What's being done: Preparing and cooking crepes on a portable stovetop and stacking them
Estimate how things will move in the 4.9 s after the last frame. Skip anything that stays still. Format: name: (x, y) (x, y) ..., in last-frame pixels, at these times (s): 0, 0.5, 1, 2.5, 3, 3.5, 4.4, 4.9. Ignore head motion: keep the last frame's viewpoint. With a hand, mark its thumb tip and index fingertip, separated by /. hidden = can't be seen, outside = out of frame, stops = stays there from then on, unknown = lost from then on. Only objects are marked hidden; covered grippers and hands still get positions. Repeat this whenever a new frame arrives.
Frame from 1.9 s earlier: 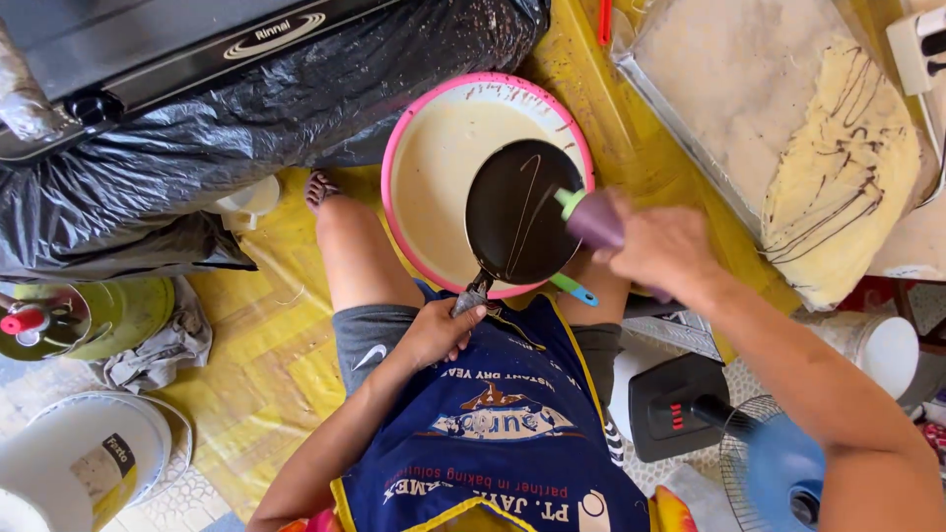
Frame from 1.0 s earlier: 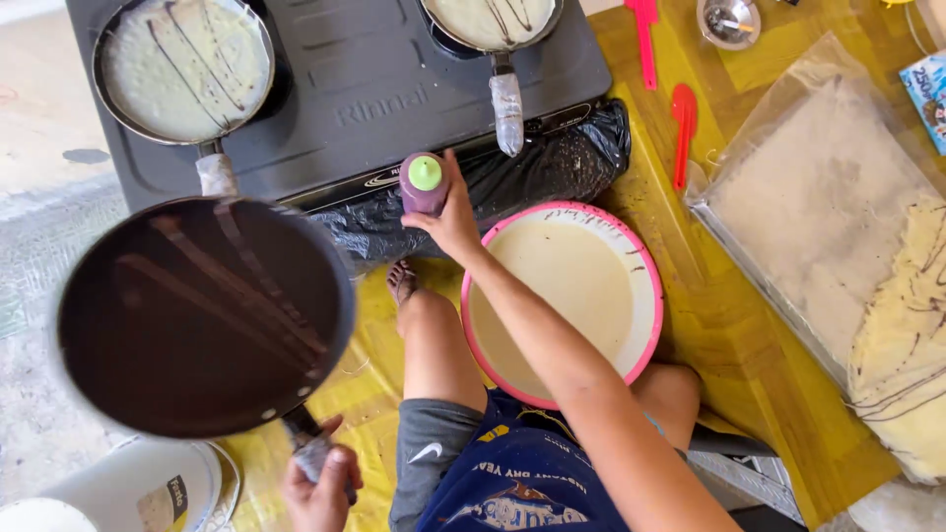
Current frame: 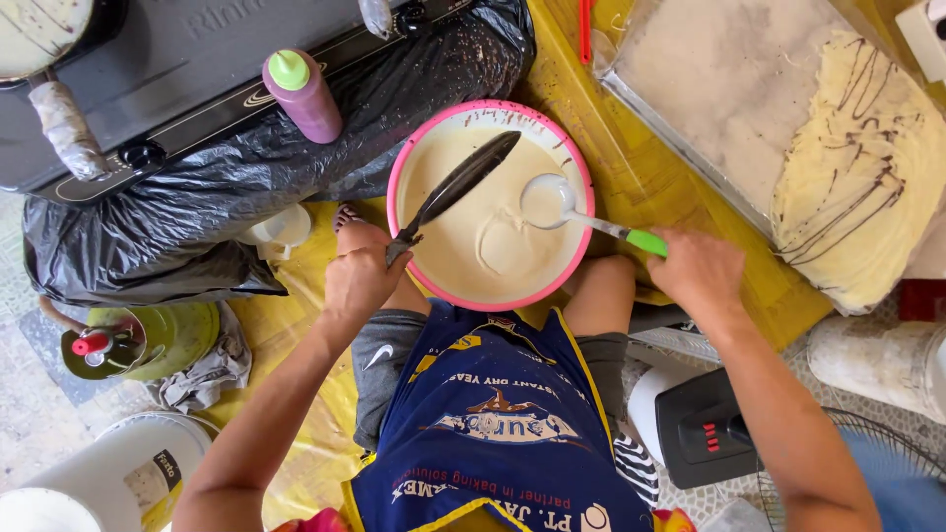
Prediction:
black frying pan with wrapped handle: (467, 176) (443, 148) (466, 135) (510, 174) (502, 197) (482, 172) outside outside
black frying pan with wrapped handle: (377, 15) (377, 15) (377, 15) (377, 15) (377, 15) (377, 15) outside (893, 140)
ladle with green handle: (594, 223) (554, 178) (557, 181) (589, 258) (554, 269) (563, 287) stops
chocolate-striped crepe: outside outside outside outside outside outside outside (897, 136)
left hand: (407, 260)/(378, 266) (412, 231)/(408, 258) (461, 263)/(468, 278) (435, 267)/(396, 265) (436, 275)/(404, 277) (428, 263)/(410, 267) outside (301, 66)/(381, 122)
right hand: (649, 257)/(654, 237) (620, 243)/(617, 207) (640, 261)/(637, 227) (626, 306)/(627, 289) (576, 295)/(563, 283) (541, 112)/(535, 72) (728, 126)/(693, 96) (803, 245)/(804, 241)

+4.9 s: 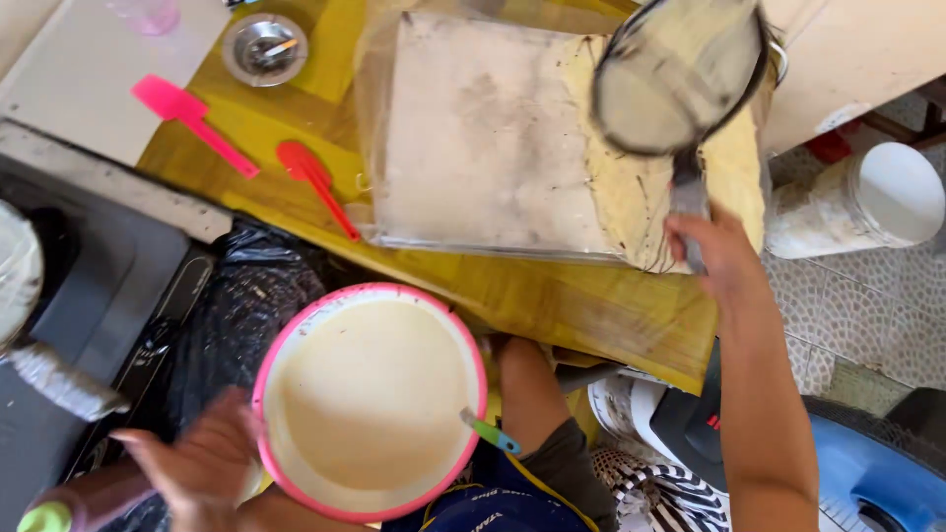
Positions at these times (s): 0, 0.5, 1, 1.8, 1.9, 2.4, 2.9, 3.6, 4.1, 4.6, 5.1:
black frying pan with wrapped handle: (681, 71) (634, 49) outside (269, 213) (268, 230) (248, 256) (194, 331) (661, 473) (718, 512) (678, 478) (697, 494)
red spatula: (315, 185) (315, 185) (315, 185) (315, 185) (315, 185) (315, 185) (336, 154) (722, 517) (719, 494) (717, 470) (728, 504)
chocolate-striped crepe: (680, 69) (627, 111) (617, 63) (628, 96) (619, 94) (619, 91) (589, 87) stops
left hand: (116, 433)/(228, 397) (306, 464)/(359, 469) (455, 453)/(447, 481) (398, 388)/(396, 365) (383, 407)/(383, 378) (353, 424)/(355, 396) (299, 476)/(305, 467) (607, 513)/(578, 523) (658, 524)/outside outside/(613, 518) outside/(620, 529)
right hand: (673, 222)/(674, 213) (694, 148)/(703, 102) (685, 17)/outside (602, 144)/(610, 124) (615, 137)/(622, 129) (627, 148)/(638, 149) (349, 178)/(355, 168) outside outside (686, 482)/(683, 483) (699, 517)/(693, 513)

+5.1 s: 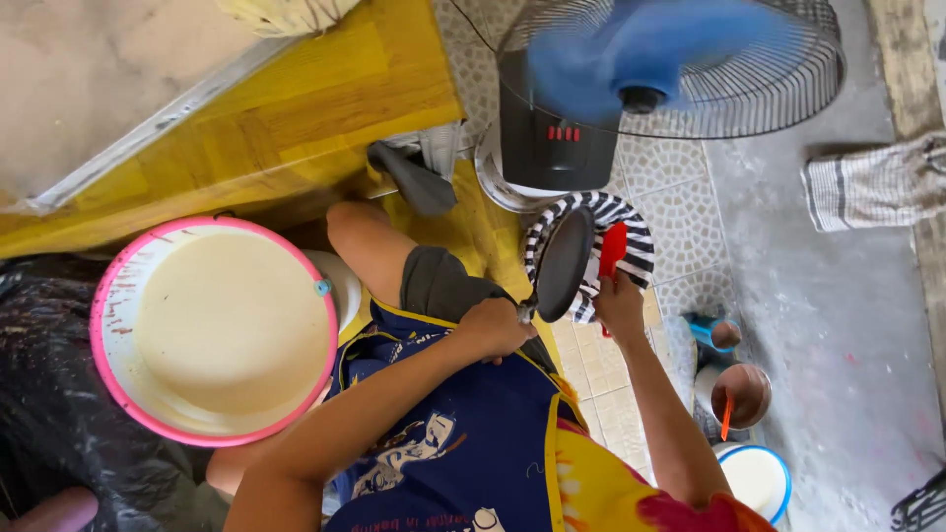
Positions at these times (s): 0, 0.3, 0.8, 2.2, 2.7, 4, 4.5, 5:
black frying pan with wrapped handle: (563, 265) (569, 250) (187, 271) (176, 454) (130, 464) (112, 442) (112, 425) (68, 452)
purple squeeze bottle with green cap: (56, 513) (56, 513) (56, 513) (163, 363) (205, 376) outside stops
ladle with green handle: (321, 288) (321, 288) (321, 288) (321, 288) (321, 288) (275, 281) (241, 301) (71, 415)
red spatula: (610, 254) (625, 246) (379, 216) outside stops
left hand: (530, 327)/(503, 338) (520, 323)/(497, 326) (300, 446)/(301, 449) (298, 501)/(318, 510) (274, 508)/(295, 507) (258, 491)/(267, 502) (234, 479)/(257, 500) (178, 493)/(213, 494)
right hand: (603, 280)/(603, 279) (628, 274)/(634, 268) (402, 223)/(385, 195) (180, 405)/(113, 372) (212, 449)/(155, 381) (287, 268)/(278, 264) (288, 269)/(260, 255) (171, 371)/(103, 400)

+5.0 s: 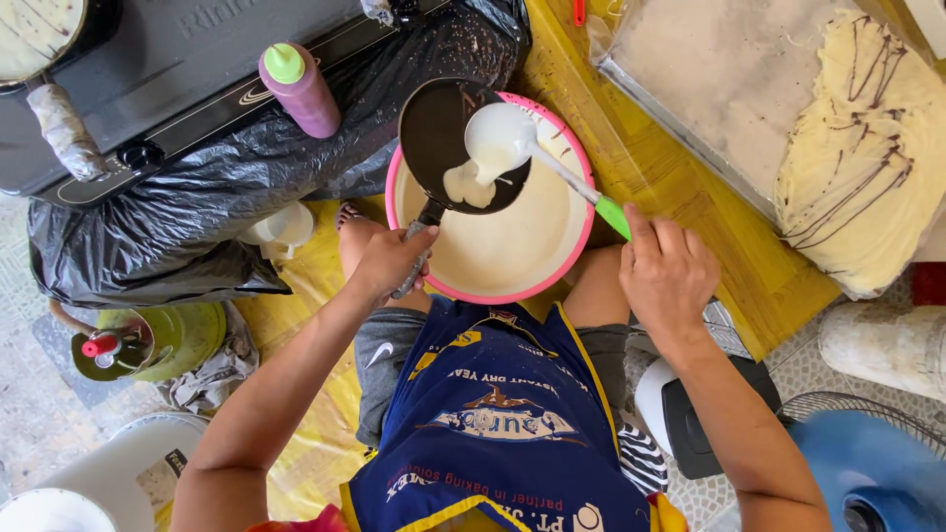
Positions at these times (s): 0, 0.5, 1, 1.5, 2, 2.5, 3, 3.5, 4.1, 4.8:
black frying pan with wrapped handle: (463, 146) (469, 127) (540, 173) (579, 190) (581, 179) (535, 180) (517, 188) (459, 178) (325, 54) outside
black frying pan with wrapped handle: (30, 30) (30, 30) (30, 30) (30, 30) (30, 30) (30, 30) (30, 30) (30, 30) outside (602, 75)
ladle with green handle: (559, 168) (563, 152) (594, 173) (638, 187) (598, 190) (570, 256) (550, 274) hidden hidden (566, 293)
chocolate-striped crepe: (30, 28) (30, 28) (30, 28) (30, 28) (30, 28) (30, 28) (30, 28) (30, 28) outside (603, 73)
left hand: (434, 231)/(425, 256) (465, 256)/(469, 271) (494, 236)/(481, 262) (500, 290)/(488, 301) (510, 286)/(500, 299) (429, 270)/(406, 270) (425, 271)/(421, 265) (432, 266)/(423, 273) (373, 233)/(381, 256) (51, 88)/(92, 112)
right hand: (639, 237)/(627, 207) (662, 231)/(647, 199) (662, 250)/(664, 215) (682, 270)/(698, 242) (652, 262)/(667, 229) (613, 290)/(606, 271) (578, 296)/(566, 287) (402, 265)/(399, 257) outside (666, 241)/(620, 217)

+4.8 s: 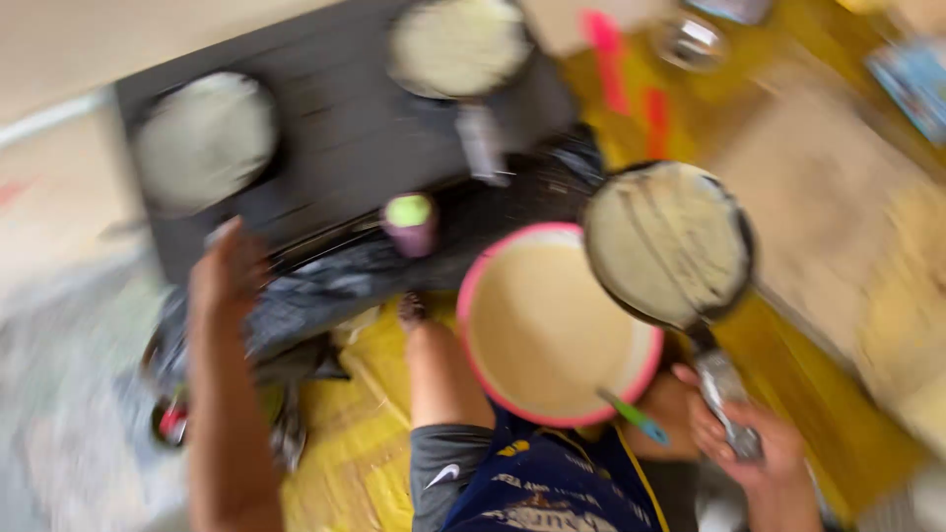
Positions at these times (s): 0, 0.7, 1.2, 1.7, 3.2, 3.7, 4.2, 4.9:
black frying pan with wrapped handle: (205, 142) hidden hidden (224, 174) stops
black frying pan with wrapped handle: (668, 244) (934, 275) (917, 232) (355, 266) (551, 325) (500, 297) (457, 274) (669, 461)
purple squeeze bottle with green cap: (409, 223) (409, 223) (409, 223) hidden (659, 370) (419, 231) (421, 223) (424, 212)
red spatula: (656, 121) (656, 121) (656, 121) (656, 121) (656, 121) (656, 121) (670, 144) outside
chocolate-striped crepe: (670, 241) (886, 314) outside stops
right hand: (733, 412)/(685, 377) (932, 374)/outside (888, 333)/(892, 324) (505, 293)/(500, 303) (620, 368)/(654, 329) (400, 256)/(434, 196) (638, 179)/(642, 167) outside

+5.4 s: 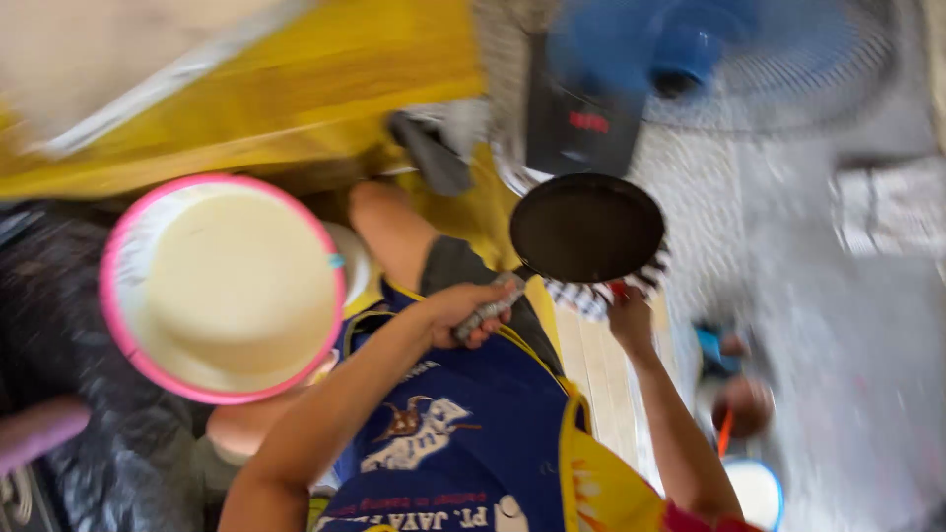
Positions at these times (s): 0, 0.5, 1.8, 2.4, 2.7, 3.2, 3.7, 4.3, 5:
black frying pan with wrapped handle: (585, 228) (109, 416) (148, 404) (95, 407) (84, 413) (43, 381) (161, 366) (179, 331) (119, 352)
ladle with green handle: (336, 262) (336, 262) (243, 264) (107, 409) (31, 426) (84, 457) (155, 333) (124, 331) (186, 333)
red spatula: (618, 290) (49, 251) outside stops
left hand: (511, 285)/(502, 319) (256, 499)/(278, 501) (236, 478)/(237, 491) (188, 460)/(222, 458) (196, 472)/(240, 454) (186, 438)/(234, 420) (236, 449)/(257, 455) (266, 446)/(291, 443) (233, 454)/(258, 445)
right hand: (614, 295)/(620, 289) (179, 230)/(130, 213) (287, 221)/(275, 211) (223, 347)/(166, 370) (172, 358)/(101, 384) (213, 401)/(154, 424) (269, 309)/(223, 296) (267, 303)/(213, 303) (322, 317)/(276, 330)

